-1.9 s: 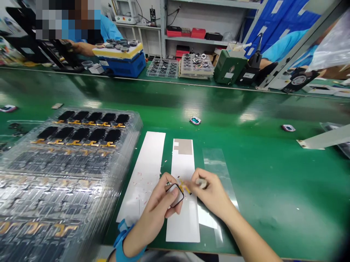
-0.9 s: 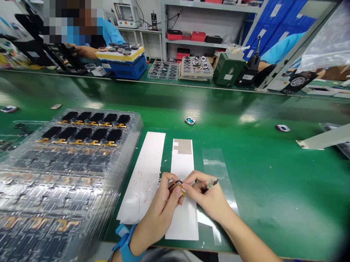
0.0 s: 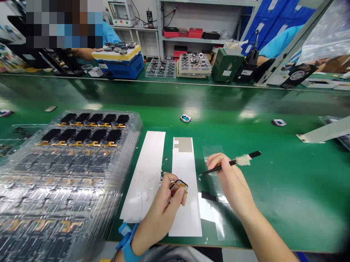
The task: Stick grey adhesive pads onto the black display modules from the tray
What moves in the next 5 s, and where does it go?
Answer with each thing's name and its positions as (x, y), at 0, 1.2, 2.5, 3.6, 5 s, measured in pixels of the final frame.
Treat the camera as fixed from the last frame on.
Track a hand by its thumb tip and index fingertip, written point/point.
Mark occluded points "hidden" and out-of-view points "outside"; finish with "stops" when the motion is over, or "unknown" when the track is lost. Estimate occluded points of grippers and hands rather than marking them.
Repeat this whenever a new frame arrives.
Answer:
black display module with orange flex cable: (179, 187) (182, 179) (180, 185) stops
black tweezers with tape wrap: (231, 163) (210, 143) (234, 184) (222, 188) (227, 190)
small grey adhesive pad: hidden hidden (190, 179) (183, 184) (183, 184)
left hand: (181, 184)/(180, 187) (184, 182)/(188, 175) (185, 181)/(184, 188) (178, 178)/(183, 185) (183, 180)/(178, 186)
right hand: (223, 157)/(210, 171) (197, 144)/(201, 144) (216, 179)/(221, 178) (205, 184)/(209, 185) (213, 185)/(217, 186)

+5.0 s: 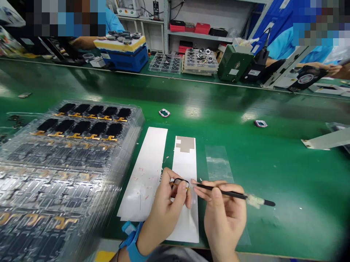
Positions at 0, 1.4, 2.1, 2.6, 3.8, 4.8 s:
black display module with orange flex cable: (181, 184) (208, 210) (194, 197) (196, 188) stops
black tweezers with tape wrap: (233, 194) (254, 208) (277, 236) (262, 231) (251, 217) (251, 221)
left hand: (185, 180)/(180, 186) (206, 214)/(216, 205) (204, 200)/(214, 195) (198, 194)/(205, 170) (196, 192)/(202, 168) (195, 191)/(202, 167)
right hand: (218, 188)/(221, 189) (235, 202)/(239, 203) (238, 216)/(251, 222) (223, 209)/(234, 215) (220, 201)/(230, 204) (218, 202)/(227, 207)

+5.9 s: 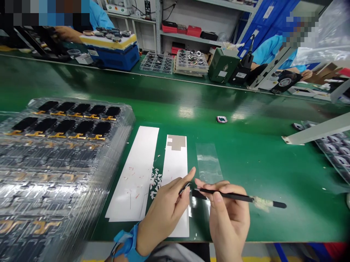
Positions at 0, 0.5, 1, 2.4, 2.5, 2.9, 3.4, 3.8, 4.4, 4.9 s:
black display module with orange flex cable: (185, 188) (212, 141) hidden (171, 105) stops
black display module with orange flex cable: (65, 126) (65, 126) (65, 126) (86, 128) (122, 142) (155, 171) (154, 170) (157, 172) stops
black tweezers with tape wrap: (240, 197) (286, 135) hidden (197, 157) (189, 168) (180, 187) (173, 194) (178, 189) (187, 165) (188, 163)
left hand: (188, 187)/(197, 168) (175, 195)/(177, 159) unknown
right hand: (219, 190)/(221, 189) (237, 135)/(230, 150) unknown

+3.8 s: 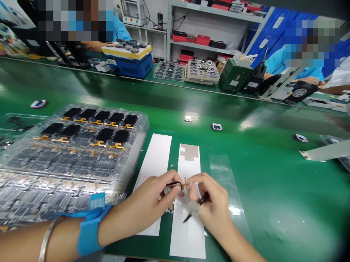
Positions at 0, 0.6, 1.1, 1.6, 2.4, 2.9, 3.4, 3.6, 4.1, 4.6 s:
black display module with orange flex cable: (174, 186) (174, 188) (177, 189) (175, 187) (176, 188) (177, 188) (189, 167) (190, 166) (191, 165) (195, 192)
black tweezers with tape wrap: (197, 207) (204, 180) (207, 179) (207, 179) (212, 195) (210, 185) (217, 154) (216, 155) (255, 169) (251, 220)
small grey adhesive pad: hidden hidden hidden hidden hidden hidden (192, 158) (192, 158) (214, 164) (199, 191)
left hand: (182, 187)/(182, 195) (182, 183)/(179, 189) (184, 186)/(178, 195) (182, 184)/(178, 192) (183, 186)/(180, 192) (183, 192)/(180, 193) (180, 175)/(189, 180) (183, 173)/(193, 175) (194, 168)/(194, 173) (197, 182)/(200, 191)
right hand: (191, 184)/(188, 186) (186, 182)/(185, 186) (184, 182)/(184, 189) (183, 183)/(182, 192) (183, 189)/(185, 197) (191, 181)/(190, 190) (203, 153)/(204, 155) (203, 154)/(204, 155) (233, 164)/(236, 164) (226, 203)/(230, 206)

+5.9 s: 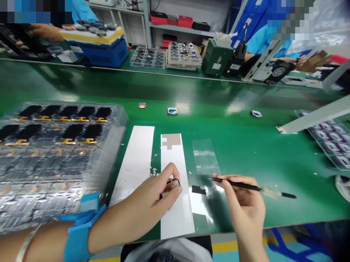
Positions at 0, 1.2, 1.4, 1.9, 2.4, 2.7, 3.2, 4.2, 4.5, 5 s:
black display module with orange flex cable: (172, 186) (191, 201) (186, 195) (180, 171) stops
black tweezers with tape wrap: (253, 188) (247, 197) (276, 212) (239, 206) (229, 201) (229, 199) (230, 199) (227, 202) stops
left hand: (181, 186)/(177, 194) (187, 206)/(194, 209) (194, 199)/(194, 210) (176, 175)/(188, 156) (179, 174)/(185, 152) (179, 174)/(184, 152) (178, 173)/(184, 152) stops
right hand: (225, 182)/(230, 182) (228, 194)/(234, 193) (242, 200)/(252, 203) (203, 186)/(212, 192) (195, 183)/(203, 186) stops

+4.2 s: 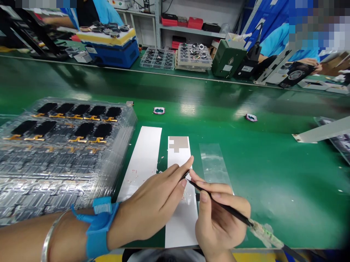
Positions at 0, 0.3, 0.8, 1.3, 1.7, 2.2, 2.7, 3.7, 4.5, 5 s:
black display module with orange flex cable: (185, 175) (185, 175) (185, 174) (186, 176) (185, 179) (186, 178) (189, 172) (194, 113) stops
black display module with orange flex cable: (84, 130) (84, 130) (84, 130) (84, 130) (84, 130) (84, 130) (84, 130) (87, 127) (223, 187) hidden
black tweezers with tape wrap: (243, 219) (243, 219) (243, 220) (241, 222) (248, 223) (239, 227) (263, 194) (214, 113) hidden hidden
left hand: (184, 180)/(193, 158) (184, 181)/(194, 158) (184, 180)/(193, 157) (184, 181)/(193, 157) (188, 182)/(197, 161) (183, 181)/(197, 158) (185, 177)/(193, 166) (90, 128)/(88, 125) unknown
right hand: (204, 193)/(214, 197) (204, 193)/(213, 198) (203, 192)/(214, 198) (201, 194)/(210, 200) (207, 195)/(219, 203) (201, 199)/(212, 205) (234, 180)/(231, 181) (204, 115)/(207, 119) (202, 169)/(202, 170) unknown

